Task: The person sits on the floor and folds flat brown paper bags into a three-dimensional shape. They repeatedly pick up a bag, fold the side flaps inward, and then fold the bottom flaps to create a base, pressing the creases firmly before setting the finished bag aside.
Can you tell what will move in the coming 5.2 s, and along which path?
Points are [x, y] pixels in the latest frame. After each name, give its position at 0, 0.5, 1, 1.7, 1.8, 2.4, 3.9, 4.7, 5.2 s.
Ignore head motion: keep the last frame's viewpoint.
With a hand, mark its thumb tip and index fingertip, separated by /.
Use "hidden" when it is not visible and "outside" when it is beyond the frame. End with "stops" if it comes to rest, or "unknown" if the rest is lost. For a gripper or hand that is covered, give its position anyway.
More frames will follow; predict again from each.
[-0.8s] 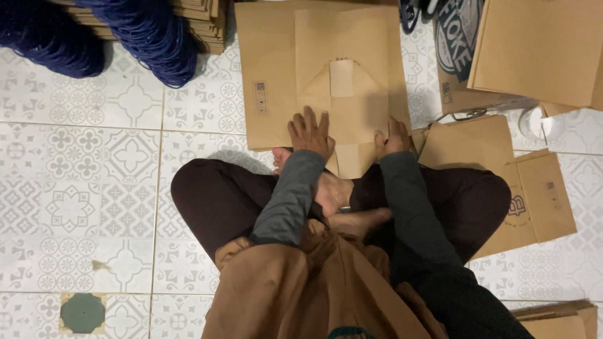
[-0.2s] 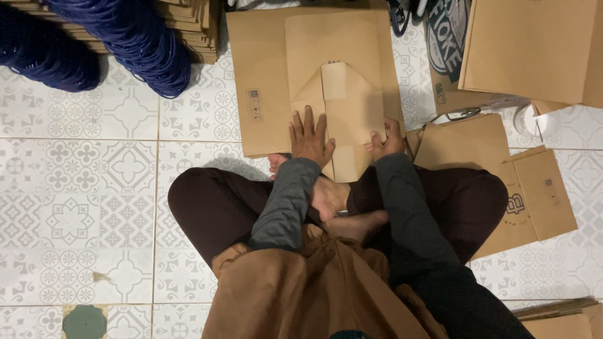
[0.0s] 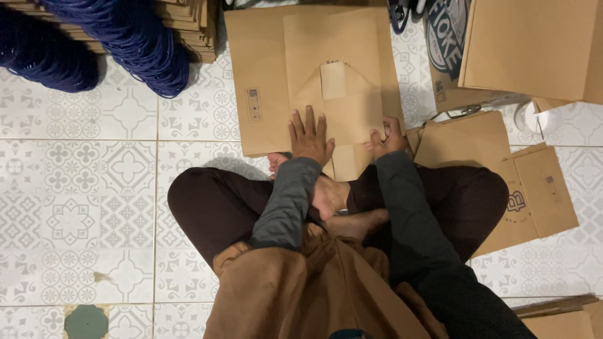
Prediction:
brown Paris Baguette paper bag: [334, 93] [334, 96] [330, 95] [326, 98] [324, 99] [325, 102] [321, 96] [325, 86] [324, 90]
left hand: [333, 140]/[324, 116] [332, 140]/[342, 121] [342, 141]/[345, 121] [337, 140]/[345, 126] [329, 132]/[330, 121] [293, 115]/[292, 110] [309, 145]/[306, 123] [310, 161]/[321, 131] [311, 140]/[310, 120]
right hand: [373, 131]/[381, 120] [354, 116]/[361, 118] [392, 121]/[391, 105] [360, 125]/[361, 107] [358, 124]/[357, 108] [358, 110]/[355, 100] [344, 146]/[336, 129] [351, 155]/[341, 131] [344, 135]/[350, 115]

